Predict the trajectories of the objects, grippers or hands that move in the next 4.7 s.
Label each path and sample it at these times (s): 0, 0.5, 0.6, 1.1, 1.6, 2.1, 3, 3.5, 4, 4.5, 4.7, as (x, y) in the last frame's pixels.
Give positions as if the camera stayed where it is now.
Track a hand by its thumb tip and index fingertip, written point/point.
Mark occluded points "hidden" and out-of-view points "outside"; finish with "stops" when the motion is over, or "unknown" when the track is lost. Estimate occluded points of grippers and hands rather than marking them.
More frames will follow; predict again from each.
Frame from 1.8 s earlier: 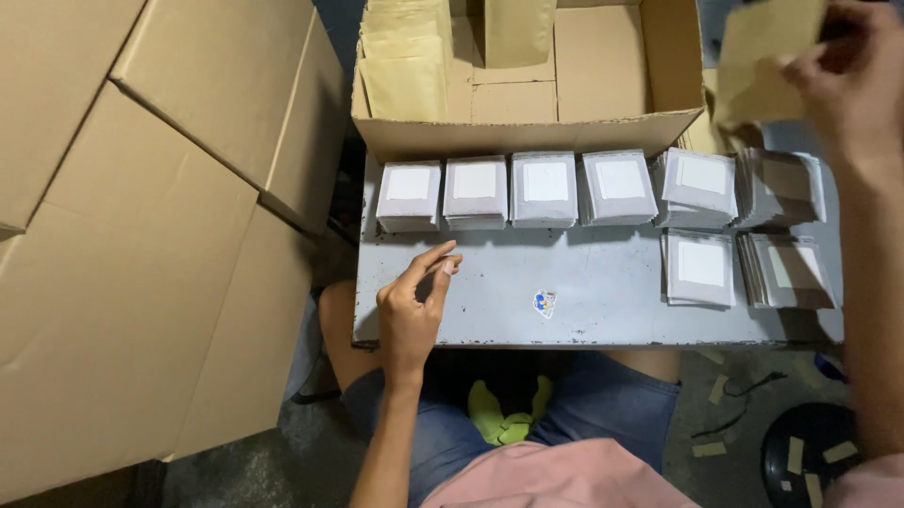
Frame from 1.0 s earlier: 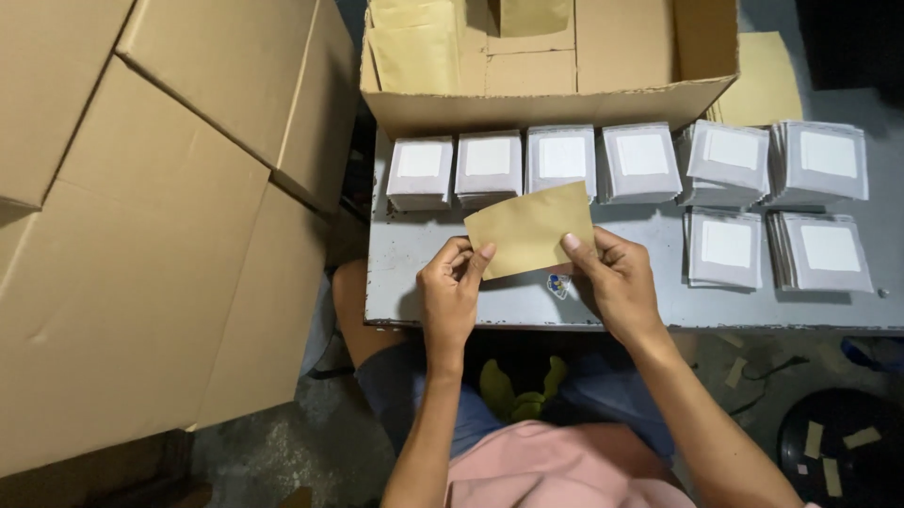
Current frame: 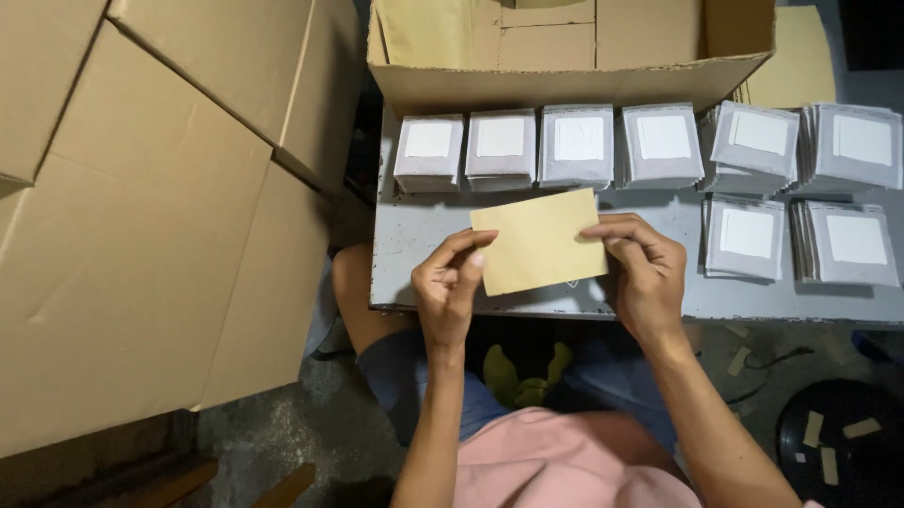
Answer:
tan paper envelope: (538, 241) (527, 229) (529, 228) (525, 229) (529, 233) (533, 241) (533, 241) (535, 250) (566, 228) (527, 244) (510, 243)
left hand: (489, 248)/(494, 233) (484, 238)/(441, 204) (485, 236)/(446, 205) (483, 235)/(462, 216) (472, 232)/(466, 228) (494, 245)/(469, 231) (468, 240)/(475, 238) (471, 232)/(482, 224) (501, 246)/(487, 222) (480, 266)/(439, 197) (539, 282)/(451, 195)
right hand: (610, 237)/(589, 233) (586, 234)/(615, 207) (585, 236)/(617, 211) (579, 238)/(588, 218) (588, 234)/(586, 228) (573, 250)/(586, 240) (585, 243)/(572, 250) (590, 242)/(565, 256) (630, 220)/(588, 219) (548, 301)/(545, 258) (527, 315)/(525, 274)

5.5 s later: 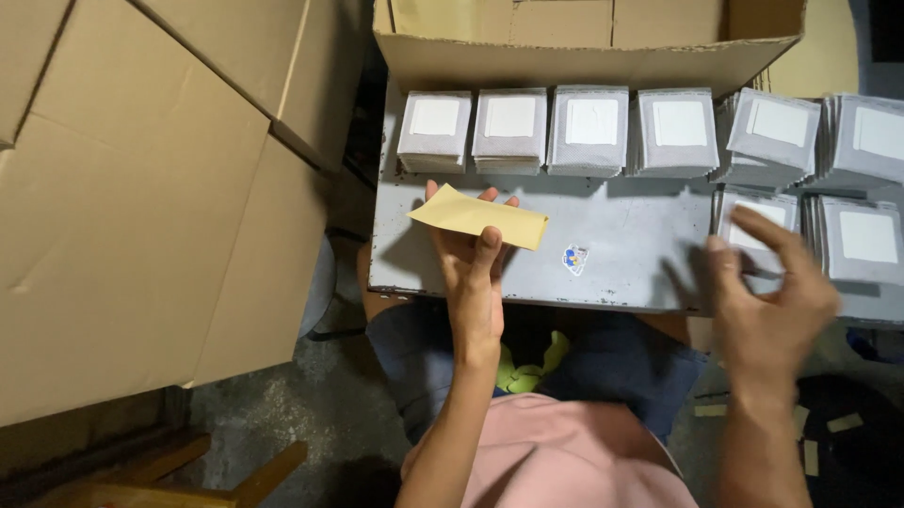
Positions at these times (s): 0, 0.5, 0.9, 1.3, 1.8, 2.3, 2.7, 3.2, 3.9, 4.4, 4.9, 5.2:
tan paper envelope: (480, 217) (485, 217) (484, 217) (479, 219) (477, 220) (493, 221) (510, 225) (512, 225) (516, 229) (590, 216) (586, 232) (590, 210)
white square sachet: (759, 229) (760, 228) (754, 240) (648, 239) (597, 232) (586, 240) (582, 253) (582, 253) hidden hidden hidden hidden
left hand: (490, 231)/(430, 187) (497, 232)/(433, 189) (497, 233)/(432, 190) (489, 232)/(429, 192) (491, 226)/(426, 194) (523, 233)/(438, 193) (550, 241)/(457, 193) (546, 237)/(457, 194) (552, 243)/(462, 194) (543, 254)/(535, 263) (532, 243)/(539, 231) (551, 249)/(547, 241)
right hand: (717, 239)/(735, 213) (716, 253)/(782, 231) (739, 256)/(829, 212) (645, 257)/(667, 235) (589, 242)/(609, 234) (580, 247)/(587, 238) (573, 255)/(586, 253) (580, 253)/(596, 250) (566, 262)/(576, 212) (637, 224)/(705, 187) (625, 232)/(692, 176) (615, 229)/(621, 210)

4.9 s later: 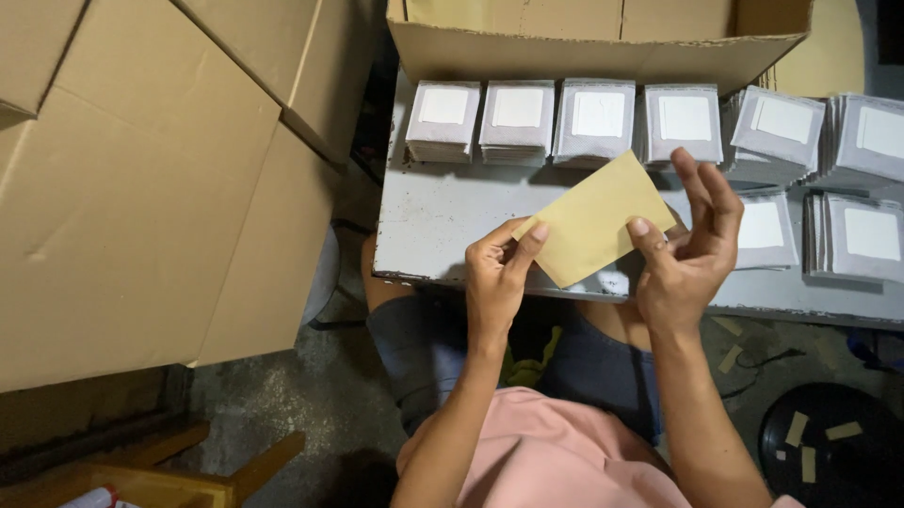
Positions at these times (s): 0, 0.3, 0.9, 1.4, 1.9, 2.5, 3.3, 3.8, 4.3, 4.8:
tan paper envelope: (595, 219) (599, 198) (549, 224) (532, 220) (613, 222) outside outside outside outside outside
left hand: (541, 228)/(548, 218) (559, 234)/(555, 227) (517, 216)/(523, 211) (503, 211)/(508, 200) (578, 234)/(564, 216) outside outside outside outside outside
right hand: (633, 219)/(701, 165) (622, 220)/(629, 202) (584, 242)/(586, 213) (574, 245)/(573, 218) (626, 204)/(639, 192) outside outside outside outside outside

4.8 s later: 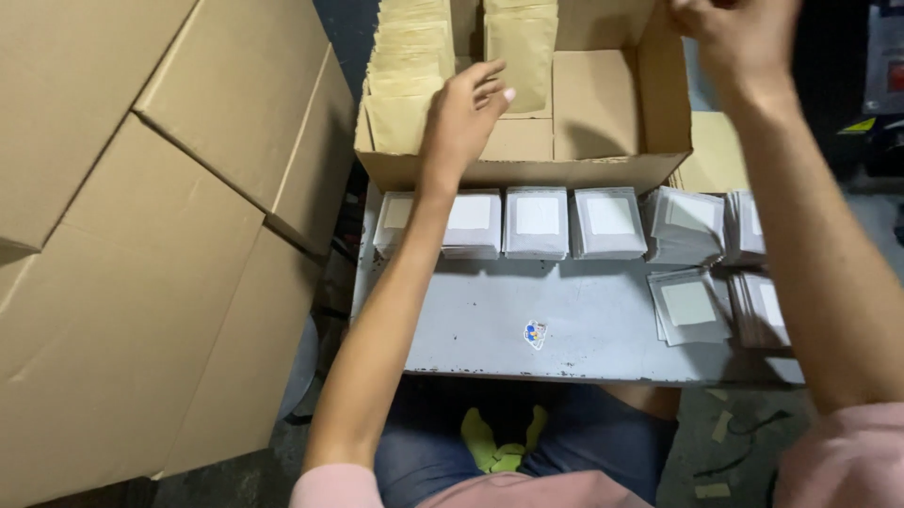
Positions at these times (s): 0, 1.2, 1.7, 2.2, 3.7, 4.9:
tan paper envelope: (713, 152) (795, 105) (510, 282) (505, 287) (523, 309) (494, 306)
left hand: (509, 95)/(498, 60) (456, 303)/(454, 281) (477, 294)/(479, 312) (448, 298)/(466, 311) (451, 310)/(432, 272) (448, 300)/(454, 306)
right hand: (674, 3)/outside (770, 152)/(811, 154) (540, 294)/(537, 293) (543, 302)/(540, 295) (562, 311)/(565, 320) (536, 315)/(560, 297)

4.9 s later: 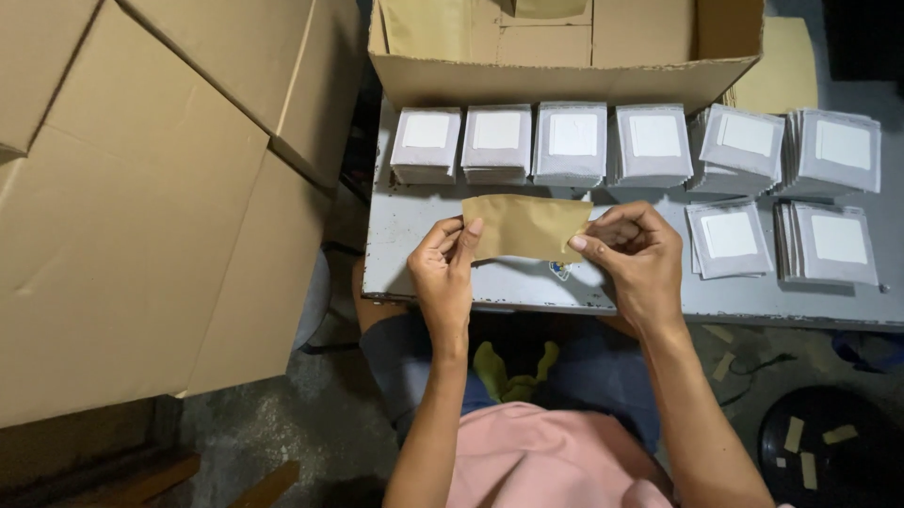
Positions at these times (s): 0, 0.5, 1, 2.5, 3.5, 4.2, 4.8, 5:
tan paper envelope: (525, 229) (534, 231) (538, 228) (550, 226) (486, 224) (489, 225) stops
white square sachet: (729, 237) (729, 237) (729, 237) (729, 237) (729, 237) (737, 237) (655, 248) (644, 244)
left hand: (476, 221)/(481, 229) (483, 226)/(484, 231) (487, 232)/(488, 229) (472, 227)/(464, 198) (496, 237)/(434, 203) stops
right hand: (570, 240)/(598, 222) (571, 234)/(583, 227) (575, 241)/(573, 232) (590, 234)/(572, 231) (691, 239)/(699, 215) (715, 273)/(774, 210) (649, 259)/(687, 208) (633, 254)/(665, 226)

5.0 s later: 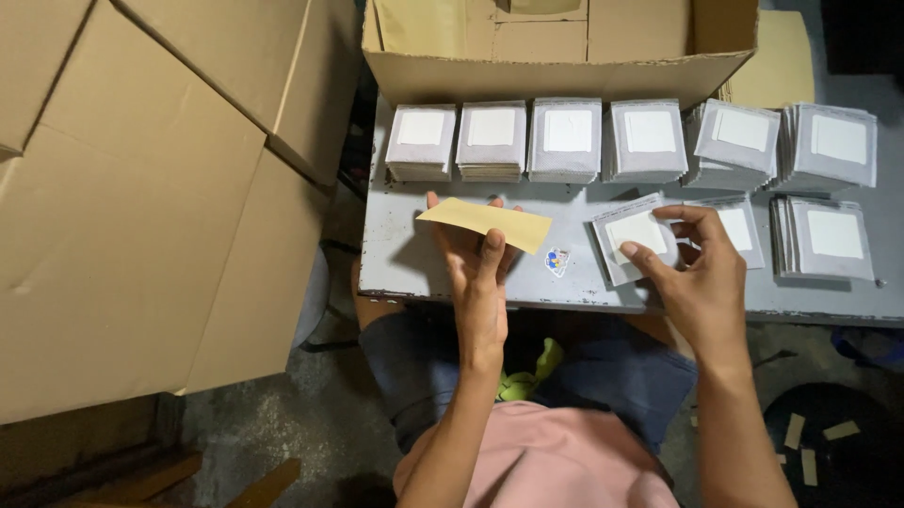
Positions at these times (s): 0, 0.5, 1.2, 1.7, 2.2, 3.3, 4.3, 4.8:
tan paper envelope: (486, 223) (487, 223) (518, 214) (505, 215) (512, 222) (525, 225) (494, 224) (476, 217)
left hand: (495, 235)/(430, 200) (494, 234)/(430, 200) (466, 219)/(466, 220) (455, 214)/(452, 217) (452, 217)/(453, 226) (456, 220)/(460, 221) (516, 241)/(436, 198) (492, 230)/(423, 200)
right hand: (628, 248)/(659, 220) (580, 257)/(588, 241) (566, 232)/(593, 207) (553, 223)/(574, 208) (551, 228)/(570, 222) (567, 228)/(550, 221) (531, 270)/(526, 233) (621, 262)/(668, 216)

